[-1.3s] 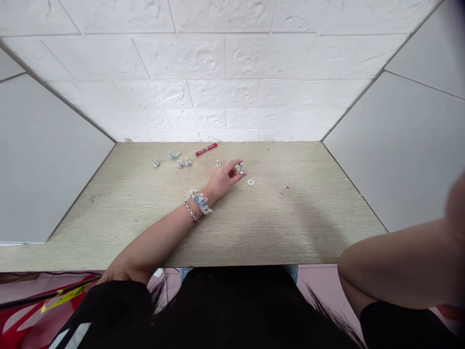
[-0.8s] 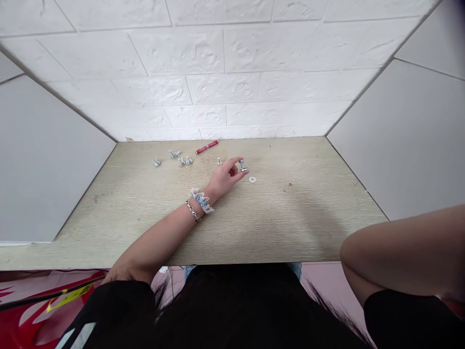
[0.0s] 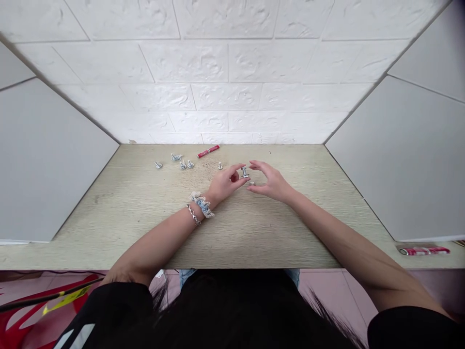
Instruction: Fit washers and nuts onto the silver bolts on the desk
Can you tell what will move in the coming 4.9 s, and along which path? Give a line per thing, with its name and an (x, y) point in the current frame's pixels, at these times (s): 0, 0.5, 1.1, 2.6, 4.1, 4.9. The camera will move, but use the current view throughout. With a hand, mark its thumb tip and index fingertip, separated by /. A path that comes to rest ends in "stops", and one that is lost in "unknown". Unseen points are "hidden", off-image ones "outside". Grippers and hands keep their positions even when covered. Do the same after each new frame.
right hand: (246, 187)/(247, 162) (248, 175)/(240, 176) (249, 178)/(243, 179) (248, 161)/(237, 169) (247, 167)/(240, 171) (246, 163)/(239, 168)

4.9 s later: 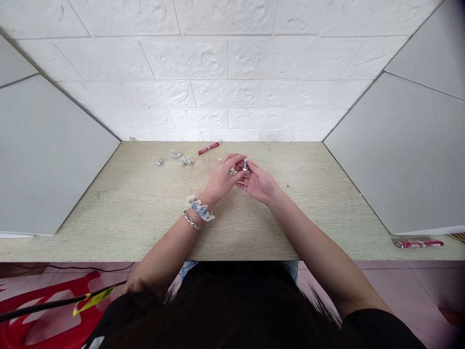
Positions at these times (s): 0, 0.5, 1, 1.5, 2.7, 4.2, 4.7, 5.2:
small silver nut: (232, 172) (234, 174) (233, 175) (232, 175) hidden (239, 163) stops
right hand: (246, 158)/(238, 164) (244, 164)/(242, 166) (242, 167)/(238, 167) (245, 165)/(239, 167) (246, 165)/(240, 168) (237, 173)/(237, 163) (241, 170)/(240, 159) (242, 168)/(237, 161)

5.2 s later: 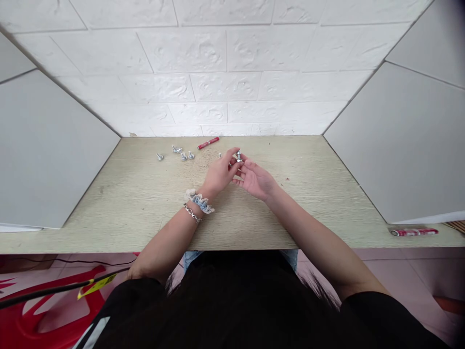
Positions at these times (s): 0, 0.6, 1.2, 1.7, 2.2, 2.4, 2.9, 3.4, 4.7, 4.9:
right hand: (242, 161)/(237, 155) (244, 160)/(241, 152) (248, 157)/(242, 154) (250, 157)/(242, 156) (255, 155)/(243, 156) (256, 154)/(240, 155) (256, 155)/(242, 156) (250, 158)/(241, 159) (244, 160)/(237, 162) (242, 160)/(238, 161)

